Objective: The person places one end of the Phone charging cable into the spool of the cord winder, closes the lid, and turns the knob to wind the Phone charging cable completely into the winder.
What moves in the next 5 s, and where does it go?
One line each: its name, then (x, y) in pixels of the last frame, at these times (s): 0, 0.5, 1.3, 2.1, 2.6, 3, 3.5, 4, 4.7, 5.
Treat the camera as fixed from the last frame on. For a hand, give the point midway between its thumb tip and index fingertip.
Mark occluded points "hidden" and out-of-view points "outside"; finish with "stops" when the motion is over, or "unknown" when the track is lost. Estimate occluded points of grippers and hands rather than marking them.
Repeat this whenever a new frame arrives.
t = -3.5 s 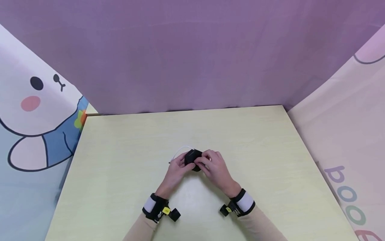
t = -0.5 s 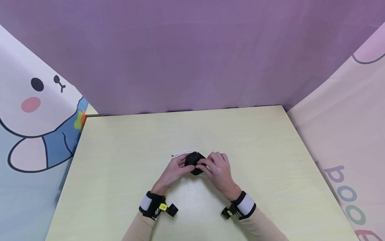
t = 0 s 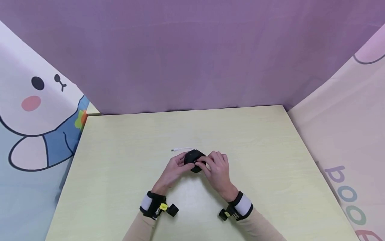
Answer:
black cord winder: (195, 161) (195, 157) (195, 153) (194, 153) (196, 159) (196, 165) (196, 170) (196, 170) (197, 168) (197, 167)
white phone charging cable: (186, 149) (187, 144) (186, 142) (187, 142) (192, 146) (196, 150) stops
left hand: (193, 158) (193, 155) (192, 152) (192, 152) (195, 156) (196, 163) (196, 168) (196, 168) (197, 166) (197, 164)
right hand: (196, 162) (196, 159) (196, 155) (196, 155) (196, 161) (197, 168) stops

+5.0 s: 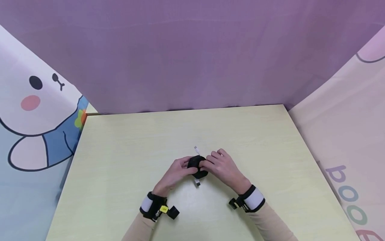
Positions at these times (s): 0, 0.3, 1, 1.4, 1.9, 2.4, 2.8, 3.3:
black cord winder: (197, 167) (198, 166) (199, 165) (198, 164) (192, 162) (179, 154) (175, 152) (172, 149)
white phone charging cable: (197, 152) (198, 152) (198, 151) (197, 151) (191, 149) (177, 142) (174, 140) (172, 138)
left hand: (197, 163) (198, 163) (197, 161) (196, 161) (190, 159) (177, 151) (171, 147) (167, 145)

